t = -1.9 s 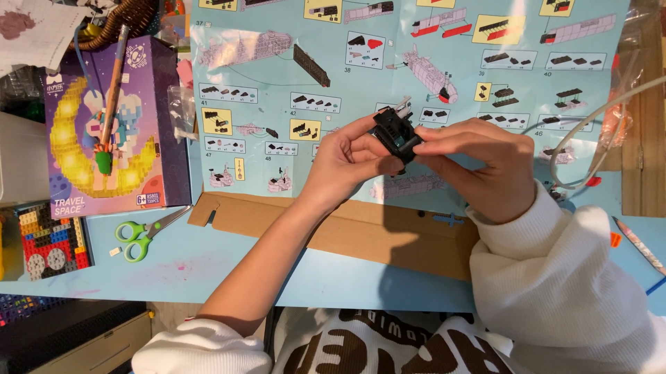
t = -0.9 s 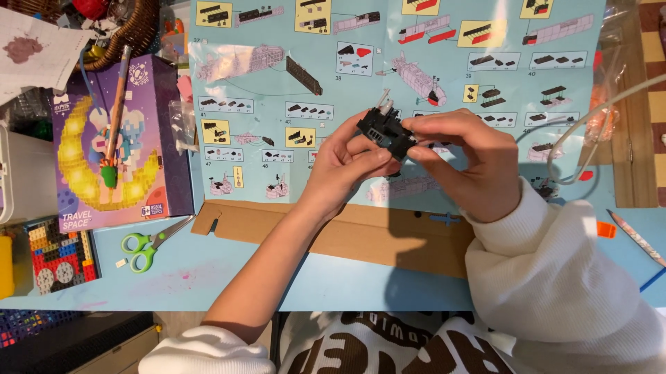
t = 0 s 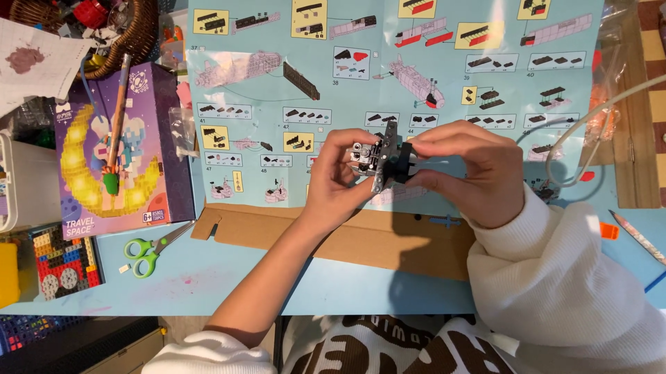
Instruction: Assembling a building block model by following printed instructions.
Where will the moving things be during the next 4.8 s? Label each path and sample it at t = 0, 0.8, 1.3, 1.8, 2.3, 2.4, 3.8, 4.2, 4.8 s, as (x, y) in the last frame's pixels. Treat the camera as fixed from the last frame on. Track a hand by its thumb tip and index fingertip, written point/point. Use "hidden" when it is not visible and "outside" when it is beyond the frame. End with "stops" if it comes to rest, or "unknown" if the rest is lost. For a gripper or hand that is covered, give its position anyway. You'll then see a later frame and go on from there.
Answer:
black building block model: (387, 157) (386, 148) (388, 140) (388, 142) (390, 151) (390, 154) (399, 144) (404, 147) (393, 160)
left hand: (383, 171)/(372, 143) (387, 169)/(370, 134) (387, 168)/(371, 132) (388, 166)/(377, 134) (386, 174)/(378, 135) (386, 177)/(377, 133) (402, 184)/(379, 143) (395, 191)/(371, 150) (405, 183)/(384, 130)
right hand: (411, 177)/(419, 149) (417, 151)/(409, 137) (423, 143)/(413, 137) (419, 146)/(412, 141) (421, 168)/(425, 137) (418, 175)/(424, 139) (424, 139)/(434, 114) (433, 140)/(434, 121) (422, 170)/(422, 150)

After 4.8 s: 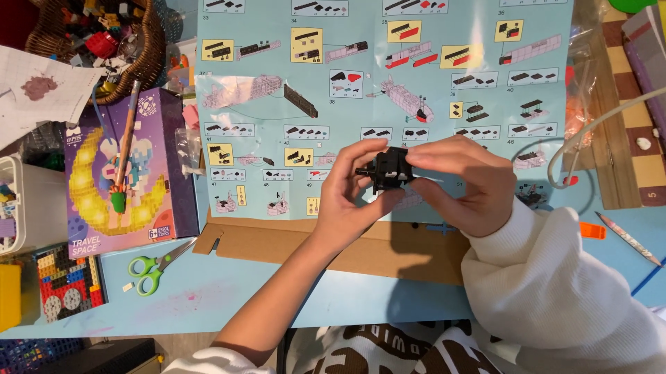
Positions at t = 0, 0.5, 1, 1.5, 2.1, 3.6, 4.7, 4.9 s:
black building block model: (388, 170) (395, 176) (394, 179) (391, 169) (388, 169) (390, 180) (372, 171) (371, 172)
small curved black and white block piece: hidden hidden hidden hidden hidden (415, 162) (401, 155) (400, 157)
left hand: (400, 191)/(379, 143) (405, 197)/(392, 155) (404, 201)/(393, 156) (396, 186)/(381, 145) (395, 186)/(380, 152) (387, 187)/(382, 158) (349, 153)/(385, 145) (349, 156)/(387, 145)
right hand: (415, 178)/(414, 159) (413, 192)/(416, 159) (408, 194)/(416, 165) (411, 170)/(412, 153) (407, 169)/(406, 156) (422, 155)/(403, 168) (406, 162)/(408, 146) (404, 167)/(407, 149)

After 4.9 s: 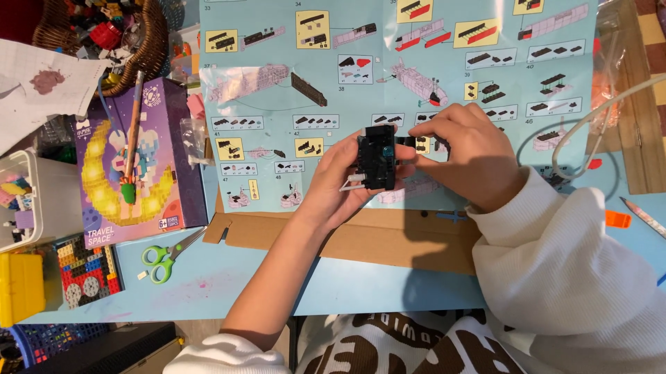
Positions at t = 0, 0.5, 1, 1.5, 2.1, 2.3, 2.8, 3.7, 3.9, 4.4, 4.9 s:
black building block model: (378, 158) (386, 157) (386, 157) (392, 162) (395, 158) (395, 153) (394, 151) (394, 156) (392, 156) (385, 156) (378, 153)
small curved black and white block piece: (409, 141) (430, 125) hidden hidden hidden hidden hidden hidden hidden hidden (410, 146)
left hand: (354, 141)/(394, 129) (385, 164)/(385, 125) (399, 168)/(381, 127) (378, 145)/(396, 131) (383, 143)/(397, 134) (387, 139)/(398, 127) (385, 152)/(389, 135) (386, 147)/(391, 136) (385, 147)/(390, 136) (377, 138)/(386, 130) (363, 129)/(385, 122)
right hand: (414, 153)/(417, 133) (429, 130)/(429, 117) (410, 165)/(409, 146) (414, 158)/(408, 146) (396, 162)/(409, 149) (392, 162)/(404, 145) (388, 162)/(395, 153) (389, 165)/(397, 150) (389, 164)/(398, 150) (396, 156)/(404, 142) (426, 135)/(431, 108)

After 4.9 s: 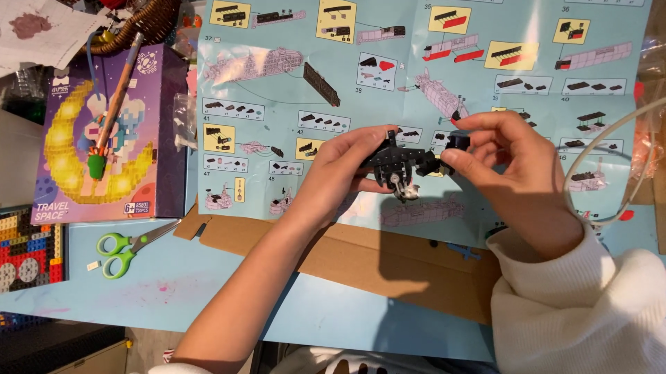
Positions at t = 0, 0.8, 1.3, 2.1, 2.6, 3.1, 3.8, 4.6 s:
black building block model: (392, 164) (385, 156) (398, 164) (403, 167) (407, 170) (411, 169) (418, 175) (391, 145)
black block section with teal stud: (458, 140) (445, 194) (445, 194) (445, 194) (445, 194) (445, 194) (445, 194) (445, 172)
small curved black and white block piece: (428, 163) (430, 161) (418, 139) (414, 147) (416, 155) (417, 150) hidden hidden
left hand: (382, 133)/(404, 133) (389, 158)/(388, 123) (401, 165)/(406, 133) (411, 173)/(412, 128) (416, 173)/(418, 150) (413, 174)/(408, 133) (428, 182)/(411, 152) (379, 156)/(386, 115)
right hand: (448, 153)/(457, 125) (422, 173)/(426, 151) (435, 147)/(421, 131) (432, 156)/(421, 139) (431, 159)/(422, 146) (447, 138)/(419, 132) (425, 156)/(422, 179) (448, 193)/(446, 152)

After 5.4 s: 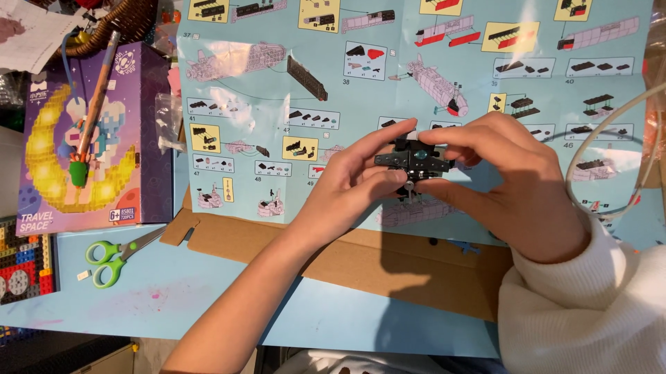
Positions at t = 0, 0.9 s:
left hand: (406, 174)/(416, 126) (390, 173)/(409, 121)

